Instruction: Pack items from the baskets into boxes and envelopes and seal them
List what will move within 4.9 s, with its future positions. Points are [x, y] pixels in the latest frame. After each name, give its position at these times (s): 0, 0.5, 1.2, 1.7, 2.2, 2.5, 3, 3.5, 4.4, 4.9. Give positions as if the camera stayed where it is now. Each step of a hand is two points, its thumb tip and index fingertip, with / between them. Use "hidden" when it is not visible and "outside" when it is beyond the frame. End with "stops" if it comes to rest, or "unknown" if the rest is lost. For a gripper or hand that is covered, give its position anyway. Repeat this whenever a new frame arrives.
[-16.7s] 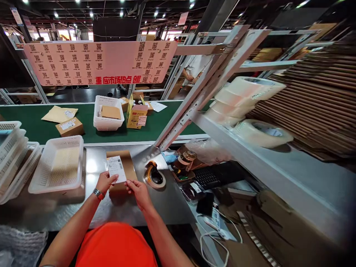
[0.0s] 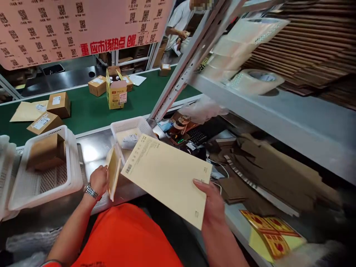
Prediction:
yellow padded envelope: [113, 171] [121, 180] [116, 189] [110, 179] [108, 181] [108, 184] [107, 188] [112, 184] [108, 179] [108, 179]
flat cream printed envelope: hidden hidden [166, 214] [151, 208] [150, 208] [149, 207] [141, 205] [132, 189] hidden hidden
small white packet: [130, 141] [130, 141] [130, 141] [130, 141] [130, 141] [130, 141] [130, 141] [130, 141] [133, 143] [136, 160]
left hand: [107, 171]/[109, 171] [128, 181]/[127, 182] [127, 205]/[125, 192] [122, 210]/[118, 189] [117, 207]/[116, 194] [120, 215]/[114, 199] [119, 205]/[117, 192] [121, 198]/[119, 188] [102, 187]/[103, 179] [99, 181]/[101, 180]

